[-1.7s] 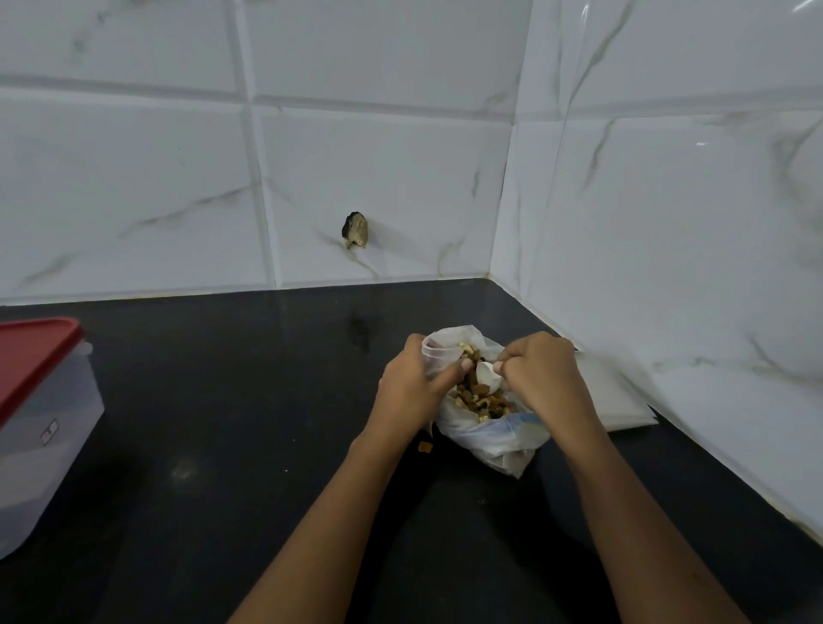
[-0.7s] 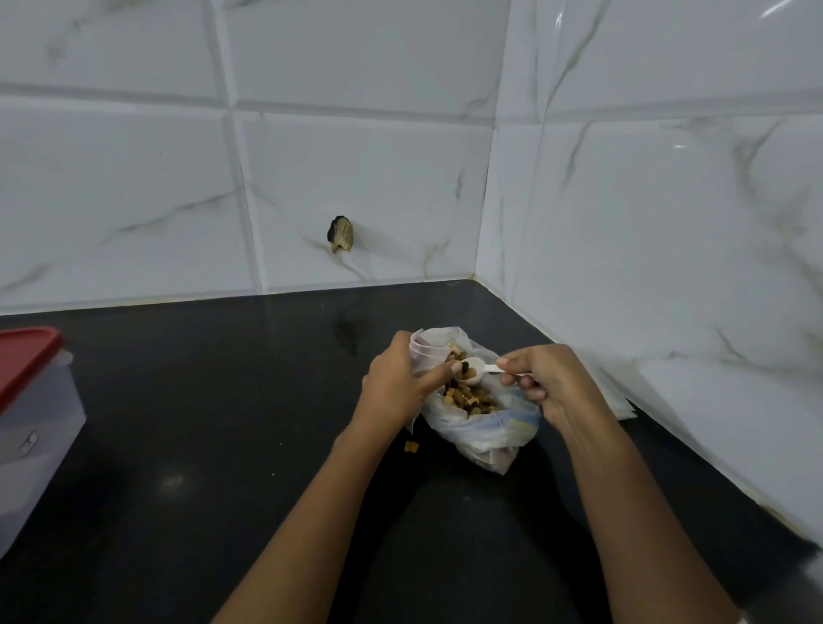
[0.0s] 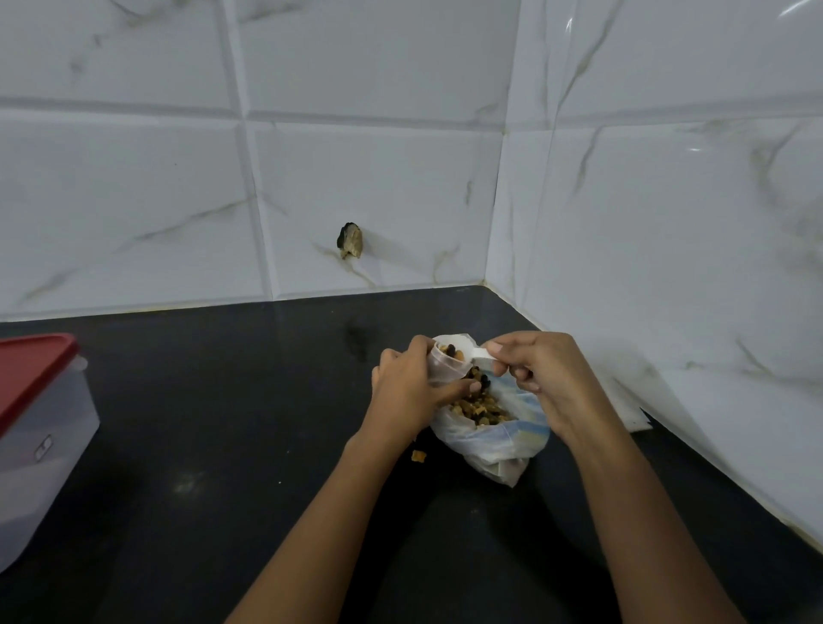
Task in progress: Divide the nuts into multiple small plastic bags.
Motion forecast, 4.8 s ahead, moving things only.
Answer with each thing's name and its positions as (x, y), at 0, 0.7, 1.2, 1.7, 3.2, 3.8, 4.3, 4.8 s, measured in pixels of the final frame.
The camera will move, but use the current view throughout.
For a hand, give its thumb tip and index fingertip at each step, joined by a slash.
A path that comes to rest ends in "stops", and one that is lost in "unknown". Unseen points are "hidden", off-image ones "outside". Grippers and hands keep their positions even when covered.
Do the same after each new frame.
white plastic spoon: (477, 354) (473, 334) (463, 376) (480, 397) stops
small clear zip bag: (442, 365) (436, 358) (419, 363) (332, 381) (179, 422) (178, 417) (185, 414) (184, 425)
left hand: (478, 379)/(440, 347) (479, 369)/(438, 345) (459, 363)/(419, 347) (372, 373)/(319, 352) (137, 379)/(150, 389) (136, 378)/(150, 385) (139, 380)/(145, 388) (141, 413)/(138, 398)
right hand: (492, 348)/(480, 348) (490, 337)/(480, 325) (468, 360)/(469, 358) (373, 473)/(368, 445) (192, 379)/(202, 392) (201, 367)/(198, 383) (201, 377)/(203, 388) (192, 393)/(215, 385)

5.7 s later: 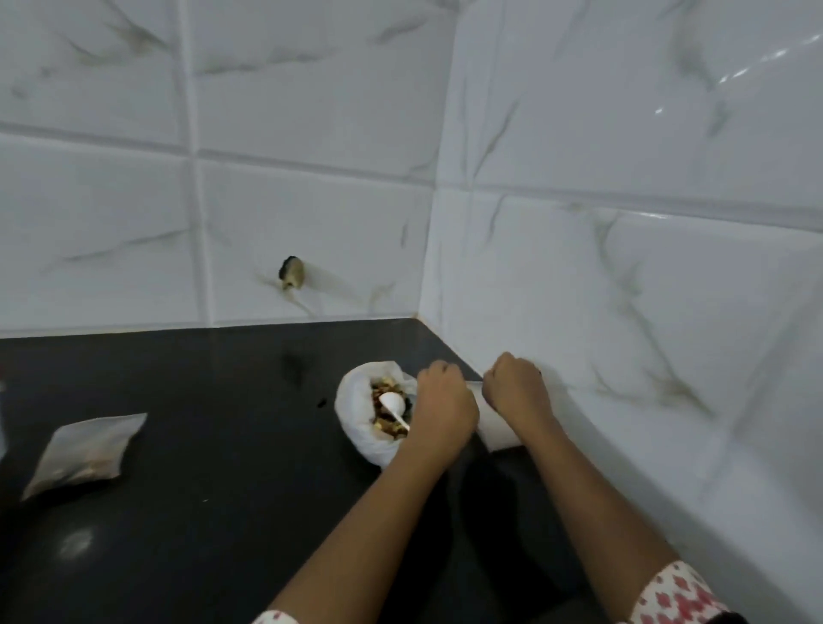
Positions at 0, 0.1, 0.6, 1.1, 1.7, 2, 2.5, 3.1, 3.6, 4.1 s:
small clear zip bag: hidden hidden (481, 392) (404, 361) (378, 380) (386, 377) (370, 377) (365, 385) (346, 396) (342, 399)
left hand: (456, 383)/(454, 373) (474, 397)/(468, 390) (481, 404)/(467, 408) (381, 363)/(375, 343) (351, 371)/(364, 360) (411, 392)/(374, 334) (392, 385)/(364, 345) (388, 398)/(381, 378) (366, 404)/(359, 377) (361, 402)/(350, 381)
right hand: (494, 372)/(500, 376) (508, 389)/(517, 391) (515, 401)/(513, 393) (420, 374)/(418, 361) (390, 362)/(396, 360) (392, 362)/(387, 367) (399, 377)/(408, 386) (400, 400)/(369, 387) (417, 409)/(416, 415) (415, 381)/(418, 384)

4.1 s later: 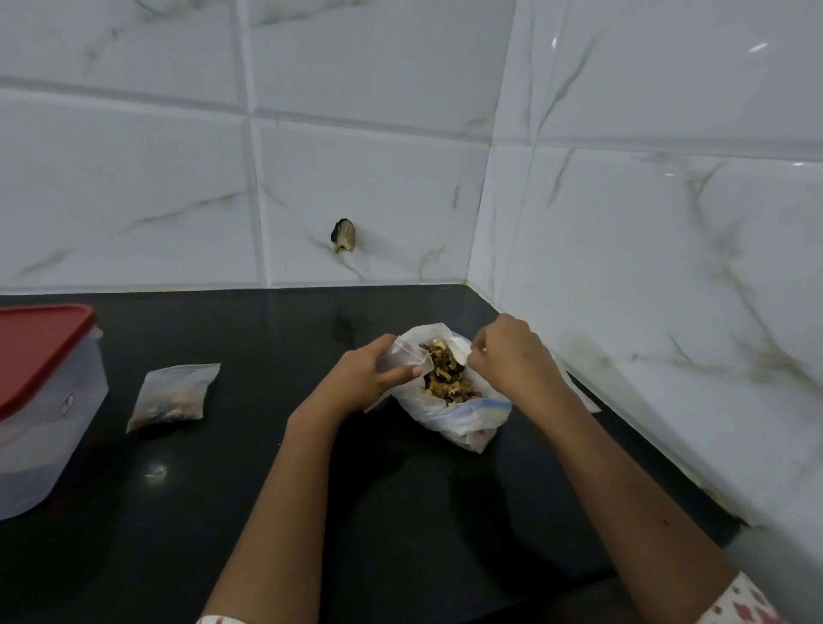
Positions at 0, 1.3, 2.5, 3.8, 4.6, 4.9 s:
white plastic spoon: hidden (472, 375) (494, 338) (471, 348) (454, 366) (468, 372)
small clear zip bag: (400, 360) (412, 348) (423, 353) (411, 355) stops
left hand: (419, 364)/(406, 343) (432, 335)/(427, 326) (454, 372)/(429, 333) (429, 369)/(403, 332) (419, 376)/(399, 336) (428, 374)/(409, 332)
right hand: (474, 345)/(476, 349) (485, 369)/(476, 372) (522, 342)/(505, 342) (490, 341)/(478, 336) (465, 357)/(457, 356) (478, 370)/(469, 375)

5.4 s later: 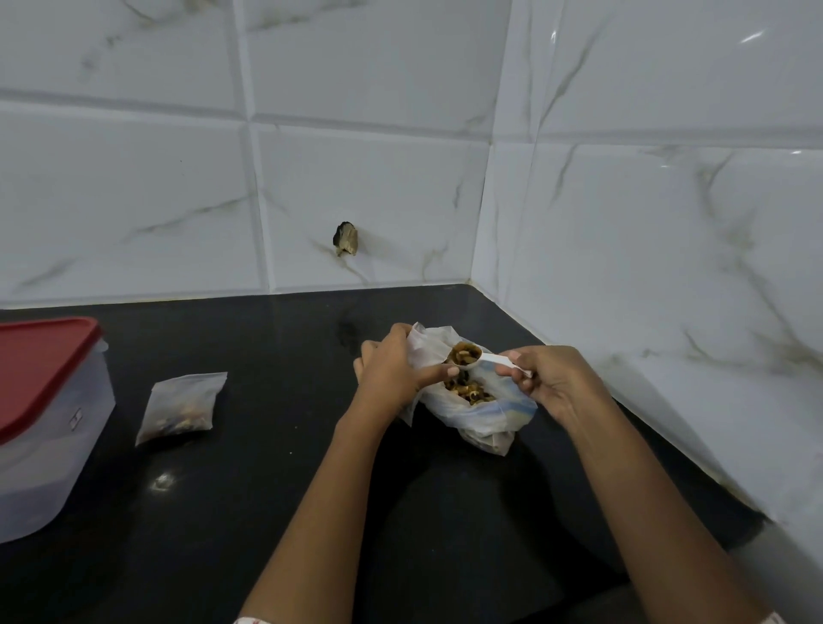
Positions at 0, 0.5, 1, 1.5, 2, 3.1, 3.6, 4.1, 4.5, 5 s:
white plastic spoon: (489, 359) (474, 338) (450, 343) (478, 330) (464, 371) (495, 343) (456, 344) (468, 320) (459, 363) (473, 377)
small clear zip bag: (426, 354) (435, 355) (428, 351) (423, 352) (416, 361) (430, 352) (429, 356) (424, 352) (407, 343) (294, 381)
left hand: (457, 363)/(418, 325) (461, 373)/(428, 325) (457, 365)/(427, 326) (452, 364)/(423, 328) (433, 374)/(409, 342) (458, 365)/(424, 330) (471, 373)/(428, 342) (461, 366)/(427, 336) (440, 347)/(399, 315) (273, 347)/(275, 346)
right hand: (514, 361)/(495, 359) (498, 336)/(480, 337) (475, 339)/(455, 336) (507, 325)/(490, 323) (481, 365)/(465, 363) (522, 348)/(503, 344) (477, 333)/(460, 335) (501, 318)/(482, 312) (460, 350)/(461, 349) (315, 344)/(303, 346)

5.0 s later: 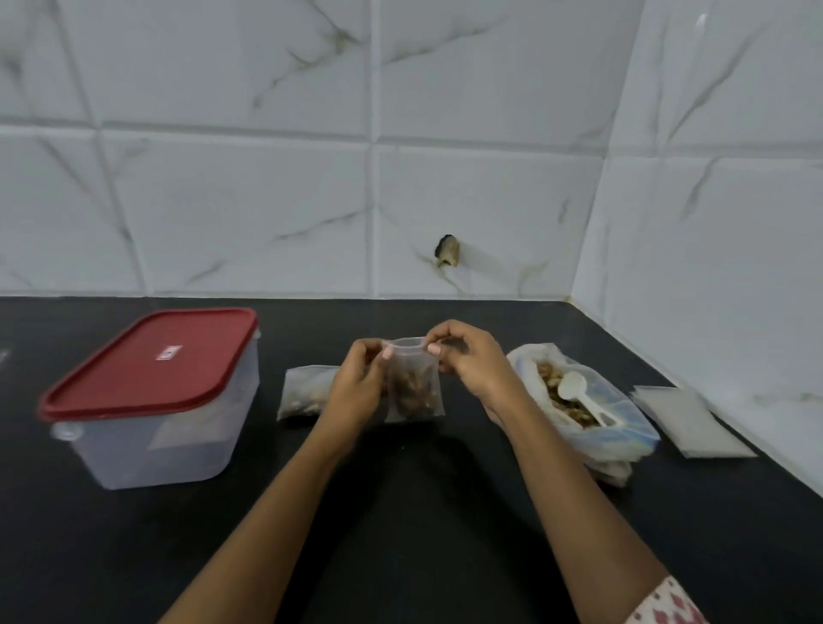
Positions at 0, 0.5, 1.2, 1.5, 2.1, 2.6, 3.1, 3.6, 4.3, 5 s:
small clear zip bag: (413, 381) (400, 380) (409, 383) (405, 382) (395, 386) (315, 376) (312, 381) (307, 401) stops
small clear zip bag: hidden hidden hidden hidden hidden hidden hidden hidden (708, 403) (701, 385)
left hand: (393, 348)/(394, 347) (379, 332)/(385, 345) (406, 356)/(402, 358) (392, 349)/(390, 359) (380, 362)/(372, 365) (300, 370)/(288, 366) (299, 380)/(259, 364) (390, 367)/(362, 334) (686, 401)/(668, 349) (688, 390)/(677, 354)
right hand: (429, 349)/(422, 350) (430, 347)/(429, 329) (425, 350)/(424, 350) (420, 350)/(422, 357) (411, 368)/(410, 373) (333, 382)/(340, 373) (325, 383)/(323, 369) (456, 348)/(445, 330) (718, 399)/(688, 380) (719, 389)/(708, 359)

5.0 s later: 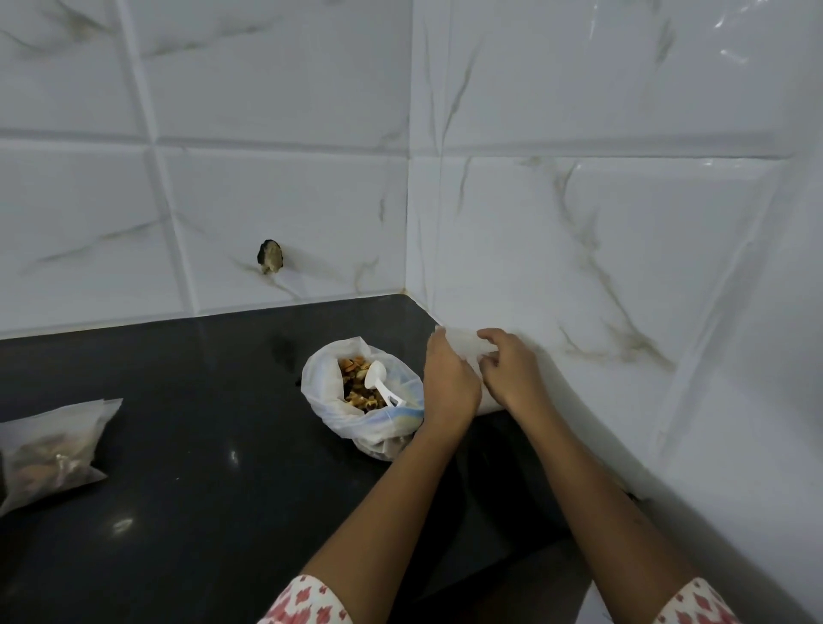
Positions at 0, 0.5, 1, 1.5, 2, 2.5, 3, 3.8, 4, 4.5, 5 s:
white plastic spoon: (383, 386) (383, 386) (383, 386) (383, 386) (383, 386) (361, 369) (369, 361) (363, 373) (374, 376) (383, 362) (339, 355)
small clear zip bag: (469, 354) (329, 358) (321, 363) (322, 361) (317, 371) (300, 378) (292, 382) (302, 381) (308, 378) (316, 369) (318, 368)
left hand: (454, 361)/(449, 330) (307, 356)/(312, 316) (345, 382)/(319, 322) (337, 374)/(326, 339) (343, 383)/(331, 349) (327, 384)/(317, 362) (317, 368)/(310, 363) (324, 357)/(321, 355) (328, 353)/(329, 351) (342, 368)/(319, 345) (347, 372)/(324, 348)
right hand: (483, 355)/(478, 331) (344, 333)/(352, 336) (327, 338)/(323, 341) (359, 338)/(352, 343) (375, 354)/(376, 355) (371, 372)/(373, 374) (381, 359)/(375, 357) (373, 366)/(363, 370) (376, 373)/(371, 377) (395, 362)/(382, 363) (351, 350)/(337, 347)

